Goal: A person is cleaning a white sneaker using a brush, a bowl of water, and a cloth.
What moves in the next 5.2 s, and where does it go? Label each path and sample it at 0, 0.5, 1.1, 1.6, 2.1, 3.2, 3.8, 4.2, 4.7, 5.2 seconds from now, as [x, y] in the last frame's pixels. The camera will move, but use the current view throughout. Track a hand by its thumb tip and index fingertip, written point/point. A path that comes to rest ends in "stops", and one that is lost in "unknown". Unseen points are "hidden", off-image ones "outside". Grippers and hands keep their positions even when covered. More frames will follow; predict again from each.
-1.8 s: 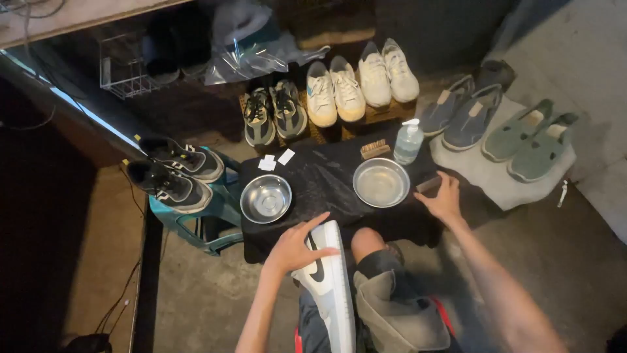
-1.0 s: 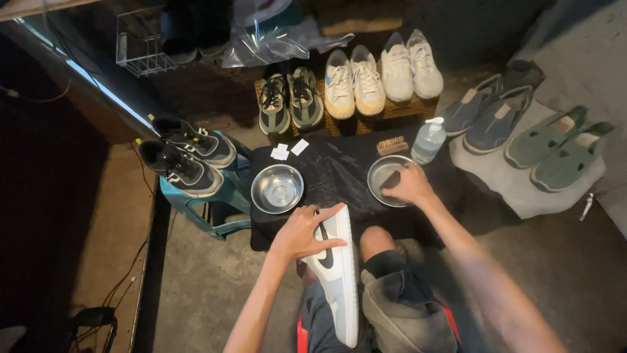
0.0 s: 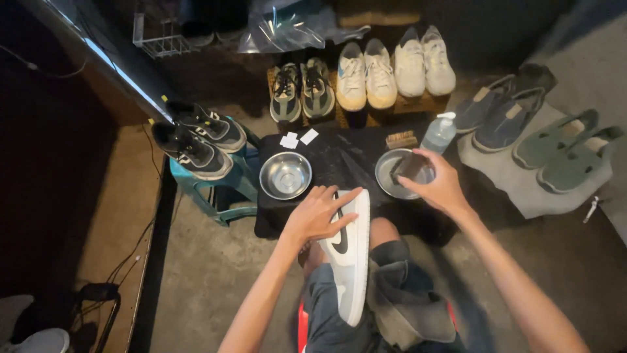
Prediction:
white and gray high-top sneaker with black swoosh: [349, 253] [361, 262] [361, 265] [360, 266] [362, 268] [361, 271] [358, 264] [357, 268] [367, 251] [371, 257]
dark scrub brush: [411, 168] [386, 209] [390, 230] [385, 261] [391, 215] [382, 251] [383, 220] [392, 202] [405, 197] [414, 203]
left hand: [355, 217]/[361, 191] [364, 215]/[371, 193] [367, 235]/[372, 201] [361, 265]/[366, 201] [361, 268]/[364, 203] [358, 270]/[364, 207] [355, 261]/[356, 202] [354, 267]/[359, 205] [364, 272]/[373, 204] [381, 268]/[379, 207]
right hand: [400, 183]/[415, 151] [376, 234]/[378, 186] [383, 261]/[379, 211] [381, 294]/[373, 247] [382, 243]/[383, 196] [378, 281]/[370, 234] [376, 248]/[374, 202] [385, 220]/[394, 180] [431, 193]/[413, 167] [383, 207]/[415, 179]

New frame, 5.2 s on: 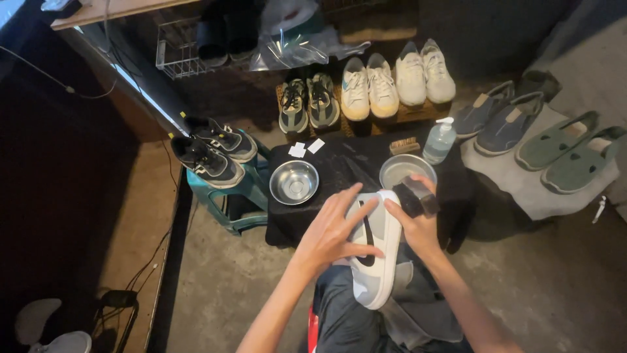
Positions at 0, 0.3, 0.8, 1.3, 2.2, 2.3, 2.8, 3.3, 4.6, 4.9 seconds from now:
white and gray high-top sneaker with black swoosh: [374, 249] [375, 251] [374, 245] [363, 221] [356, 216] stops
dark scrub brush: [414, 198] [417, 203] [420, 193] [390, 190] [381, 221] [378, 241] [378, 192] [380, 243] [378, 245] [376, 265]
left hand: [383, 257]/[379, 199] [375, 235]/[348, 193] [373, 231]/[362, 188] [365, 201]/[356, 166] [358, 195]/[348, 159] [355, 193]/[345, 159] [352, 188]/[341, 157] stops
right hand: [385, 203]/[415, 176] [390, 204]/[419, 180] [412, 204]/[416, 173] [381, 216]/[374, 177] [376, 246]/[362, 202] [381, 265]/[360, 229] [373, 217]/[363, 174] [380, 270]/[362, 230] [372, 266]/[373, 227] [379, 285]/[367, 250]

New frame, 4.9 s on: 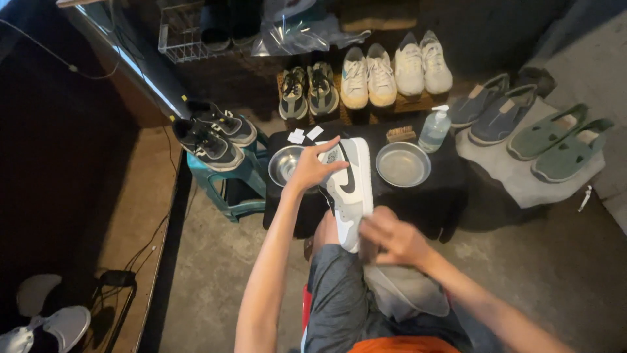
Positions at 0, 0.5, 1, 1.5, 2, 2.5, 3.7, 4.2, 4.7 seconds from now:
white and gray high-top sneaker with black swoosh: [351, 192] [353, 195] [357, 198] [362, 201] [362, 202] [359, 203] [369, 210] [366, 214] [366, 214]
dark scrub brush: [369, 242] [371, 251] [385, 213] [389, 215] [396, 177] [390, 197] [390, 148] [386, 149] [392, 161]
left hand: [351, 166]/[340, 137] [355, 172]/[345, 139] [360, 183]/[353, 147] [363, 189]/[359, 150] [363, 192]/[361, 154] [363, 194]/[358, 154] [365, 213]/[364, 171] [356, 216]/[356, 179] [356, 212]/[356, 174]
right hand: [371, 262]/[361, 228] [370, 273]/[359, 239] [387, 237]/[373, 197] [391, 239]/[376, 201] [393, 206]/[380, 159] [387, 227]/[369, 182] [385, 143]/[369, 139] [388, 148]/[369, 141] [385, 182]/[376, 139]

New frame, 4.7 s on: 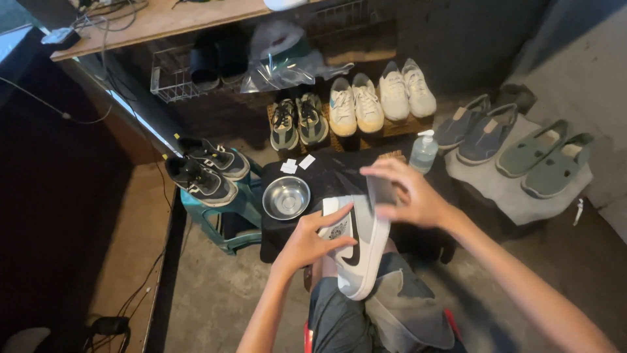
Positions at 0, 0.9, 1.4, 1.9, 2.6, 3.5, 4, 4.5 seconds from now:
white and gray high-top sneaker with black swoosh: [360, 247] [354, 234] [354, 232] [355, 230] [352, 229] [351, 227] [348, 225] [346, 228]
dark scrub brush: [381, 193] [387, 202] [384, 242] [388, 200] [383, 220] [374, 293] [370, 262] [372, 275]
left hand: [350, 246]/[347, 207] [354, 225]/[346, 186] [356, 216]/[348, 179] [357, 211]/[350, 175] [355, 206]/[346, 170] [353, 203]/[343, 172] [348, 203]/[338, 171] [343, 207]/[333, 174]
right hand: [376, 215]/[364, 171] [383, 227]/[373, 181] [399, 265]/[367, 231] [380, 226]/[375, 176] [377, 243]/[369, 196] [383, 307]/[358, 286] [368, 281]/[362, 247] [376, 298]/[358, 263]

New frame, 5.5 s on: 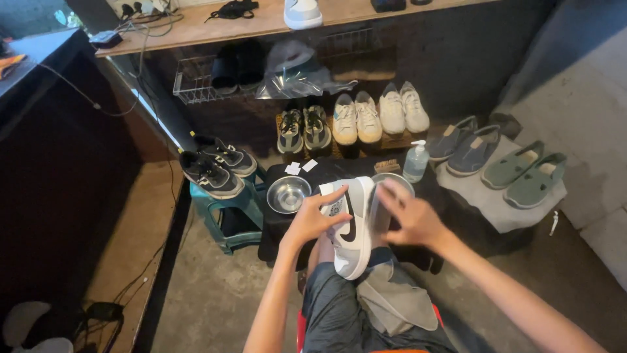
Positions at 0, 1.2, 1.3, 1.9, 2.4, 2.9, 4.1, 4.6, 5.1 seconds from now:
white and gray high-top sneaker with black swoosh: [352, 227] [363, 239] [364, 239] [361, 234] [357, 234] [355, 226] [348, 219] stops
dark scrub brush: [382, 214] [389, 182] [383, 182] [376, 173] [391, 191] [384, 214] [373, 224] [372, 250] [372, 232]
left hand: [353, 219]/[348, 185] [359, 241]/[359, 208] [359, 241]/[360, 208] [358, 237]/[358, 201] [356, 235]/[355, 198] [358, 219]/[353, 183] [350, 205]/[344, 173] stops
right hand: [379, 235]/[375, 192] [383, 193]/[370, 171] [378, 178]/[367, 175] [376, 175]/[360, 168] [379, 211]/[384, 168] [371, 234]/[375, 195] [376, 248]/[358, 209] [374, 267]/[353, 239] [375, 254]/[355, 219]

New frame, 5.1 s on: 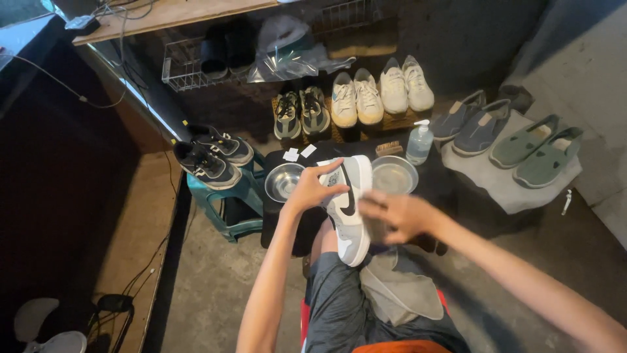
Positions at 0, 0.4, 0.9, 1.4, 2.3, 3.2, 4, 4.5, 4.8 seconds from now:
dark scrub brush: [374, 220] [369, 253] [375, 219] [370, 232] [363, 261] [361, 275] [376, 242] [383, 223] [387, 223]
left hand: [351, 191]/[342, 158] [346, 185]/[338, 154] [342, 185]/[333, 154] [342, 185]/[332, 155] [340, 182]/[330, 153] [334, 181]/[328, 156] [352, 199]/[349, 164] [356, 206]/[355, 170] [354, 212]/[353, 178]
right hand: [378, 243]/[357, 207] [381, 270]/[358, 247] [371, 238]/[366, 202] [372, 252]/[363, 215] [366, 280]/[350, 253] [370, 285]/[347, 268] [385, 266]/[363, 233] [389, 240]/[369, 212] [389, 239]/[371, 212]

